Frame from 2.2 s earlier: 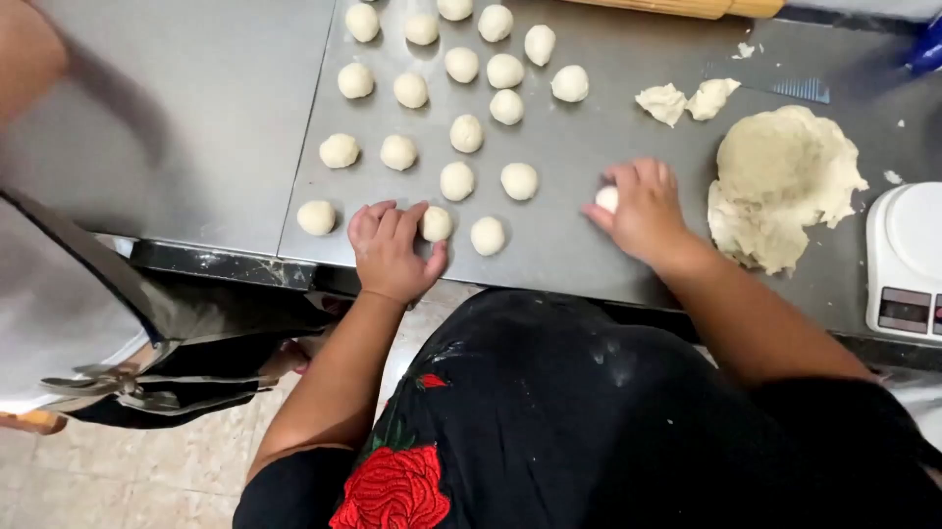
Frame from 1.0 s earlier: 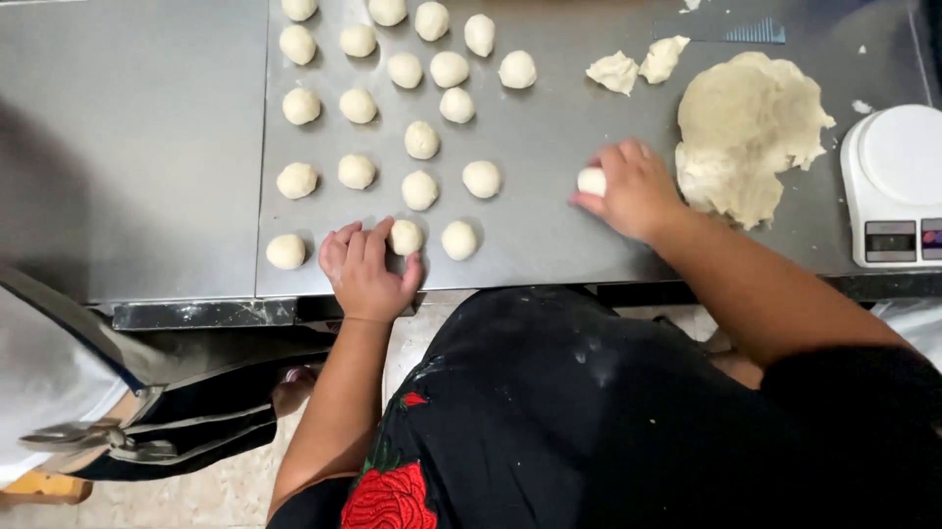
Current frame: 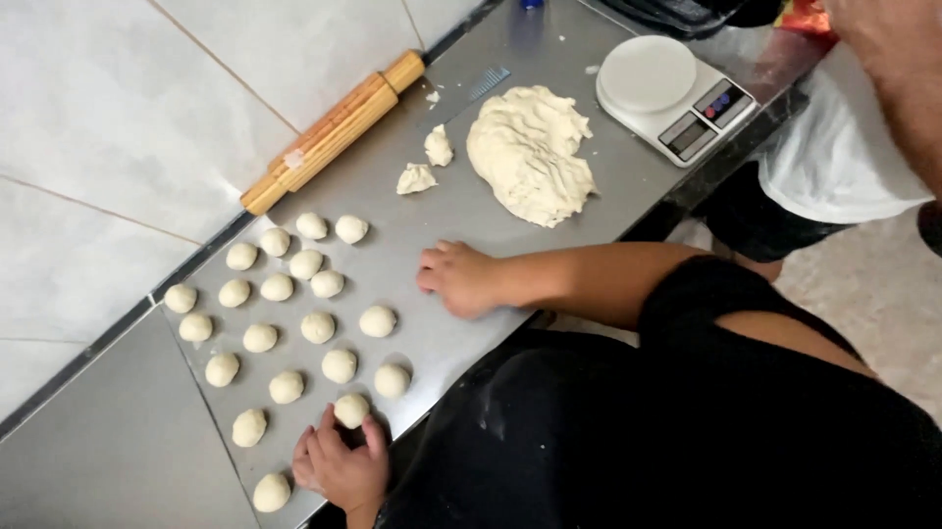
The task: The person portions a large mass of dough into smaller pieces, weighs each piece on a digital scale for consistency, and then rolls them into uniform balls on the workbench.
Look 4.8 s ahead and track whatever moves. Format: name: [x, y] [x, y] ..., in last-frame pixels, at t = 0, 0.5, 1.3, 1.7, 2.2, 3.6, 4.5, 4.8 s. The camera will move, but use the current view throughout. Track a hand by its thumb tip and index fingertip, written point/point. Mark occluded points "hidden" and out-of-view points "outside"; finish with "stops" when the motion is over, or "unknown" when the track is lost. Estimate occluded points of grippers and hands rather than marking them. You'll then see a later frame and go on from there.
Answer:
small round dough ball: hidden hidden [430, 296] [428, 273] [426, 246] [411, 265] [320, 191] [320, 195]
right hand: [446, 294]/[426, 290] [401, 301]/[400, 277] [442, 298]/[424, 297] [381, 277]/[376, 255] [430, 260]/[418, 232] [420, 280]/[402, 262] [323, 200]/[326, 179] [380, 197]/[376, 169]

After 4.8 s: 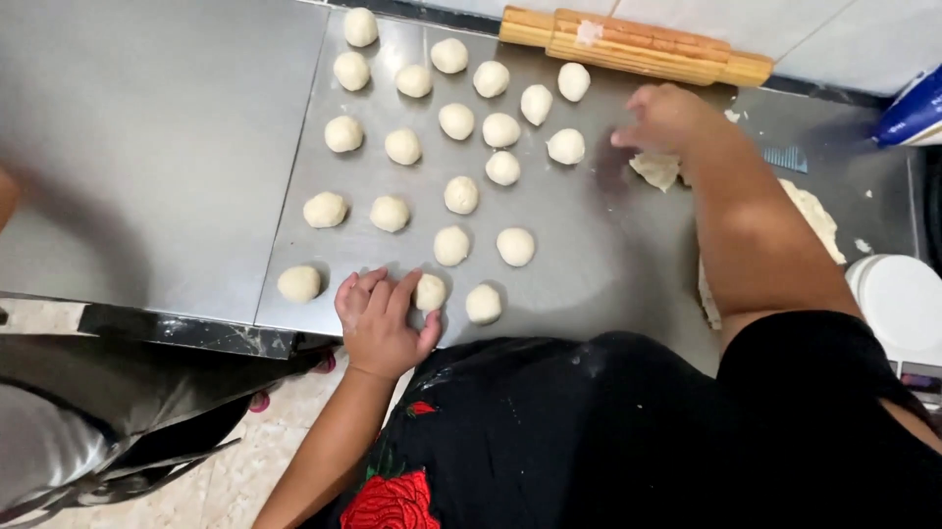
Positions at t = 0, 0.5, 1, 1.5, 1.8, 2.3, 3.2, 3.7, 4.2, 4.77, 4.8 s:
small dough piece: [655, 169] [625, 249] [606, 277] [590, 301] hidden hidden [631, 269] [610, 231] [570, 276] [573, 284] [573, 268]
right hand: [616, 141]/[631, 112] [627, 258]/[616, 226] [556, 229]/[580, 219] [581, 305]/[594, 298] [599, 213]/[609, 205] [561, 248]/[565, 241] [625, 259]/[637, 248] [590, 229]/[612, 210] [543, 279]/[559, 246] [548, 286]/[569, 255] [543, 272]/[568, 236]

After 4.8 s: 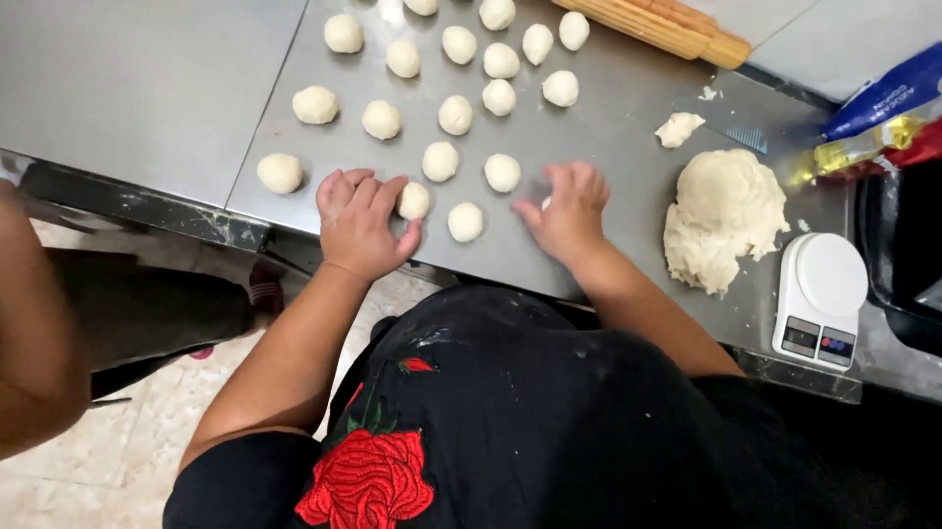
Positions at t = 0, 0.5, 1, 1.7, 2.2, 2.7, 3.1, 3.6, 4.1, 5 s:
small dough piece: [548, 204] [568, 220] [590, 237] [592, 239] [593, 240] [609, 220] [590, 173] hidden hidden [598, 199]
right hand: [518, 210]/[546, 175] [537, 253]/[551, 227] [569, 247]/[584, 220] [523, 233]/[547, 192] [545, 276]/[571, 242] [581, 247]/[599, 197] [569, 173]/[592, 142] [538, 196]/[557, 153] [541, 229]/[561, 187] [579, 212]/[598, 184]

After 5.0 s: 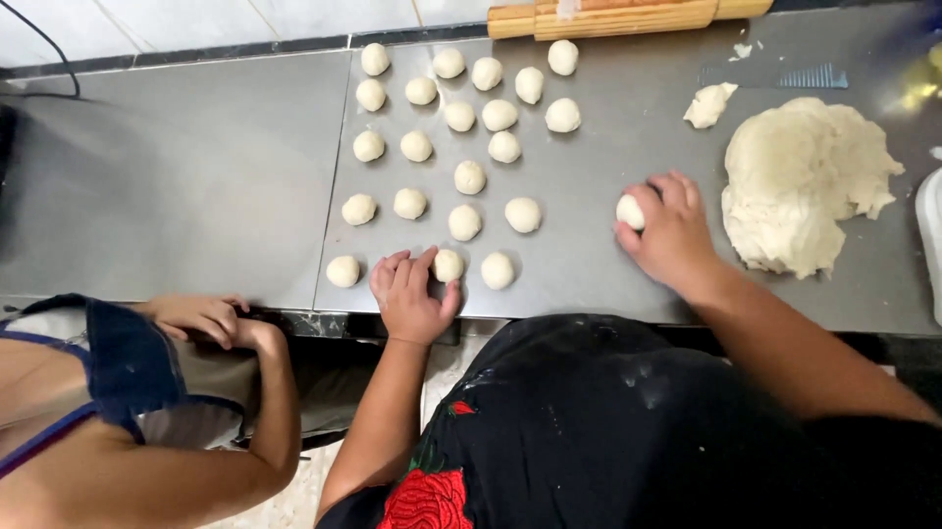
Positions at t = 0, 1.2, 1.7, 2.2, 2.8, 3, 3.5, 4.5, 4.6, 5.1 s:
small dough piece: [633, 212] [541, 169] stops
small dough piece: [708, 104] hidden [643, 275] [645, 230] [647, 228] [638, 239] [616, 269] [595, 226] [642, 228] hidden
right hand: [620, 229]/[631, 196] [688, 118]/[699, 99] [607, 304]/[626, 274] [624, 235]/[650, 227] [641, 231]/[657, 215] [601, 306]/[608, 283] [619, 275]/[630, 269] [573, 220]/[607, 183] [626, 229]/[645, 213] [578, 225]/[604, 196]

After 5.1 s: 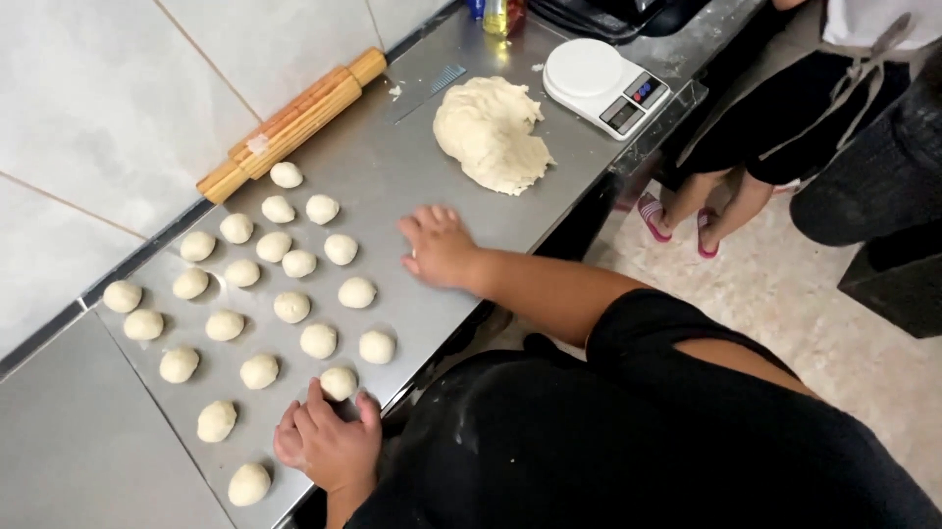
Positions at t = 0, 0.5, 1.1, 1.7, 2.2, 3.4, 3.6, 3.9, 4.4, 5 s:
left hand: [356, 392]/[312, 383] [358, 394]/[316, 385] [360, 395]/[316, 386] [412, 350]/[385, 340] [506, 247]/[504, 230] [459, 230]/[453, 219] unknown
right hand: [403, 260]/[400, 227] [409, 307]/[404, 287] [425, 307]/[426, 283] [466, 287]/[461, 271] [589, 215]/[582, 214] [583, 190]/[587, 193] [581, 191]/[583, 195] [579, 189]/[584, 192] [571, 195]/[580, 194] [572, 195]/[579, 194]

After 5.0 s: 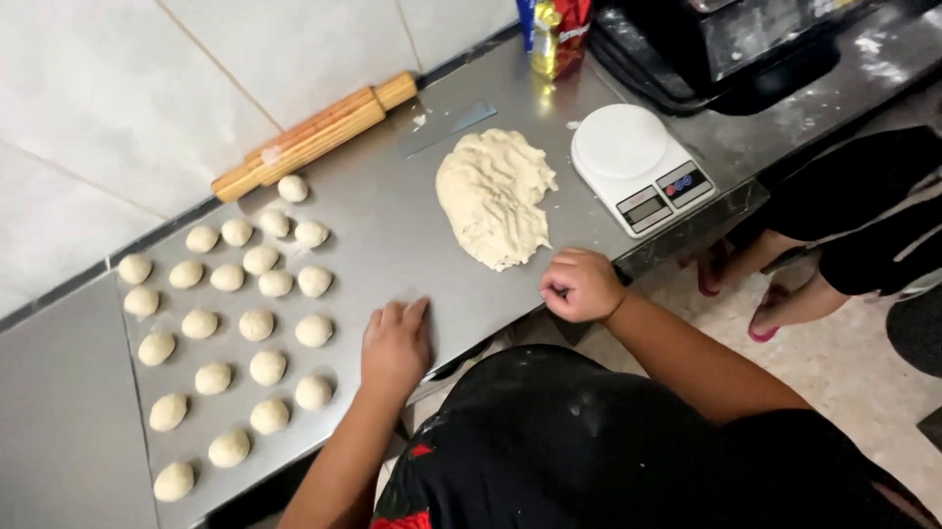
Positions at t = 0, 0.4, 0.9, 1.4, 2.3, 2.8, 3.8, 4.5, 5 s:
small dough piece: hidden [411, 240] [399, 269] [417, 324] [403, 308] [395, 299] hidden hidden hidden
left hand: [424, 323]/[426, 298] [425, 245]/[411, 231] [417, 273]/[396, 254] [433, 326]/[418, 310] [421, 245]/[394, 228] [408, 301]/[383, 293] [422, 324]/[422, 302] [427, 339]/[420, 311] [444, 258]/[423, 245]

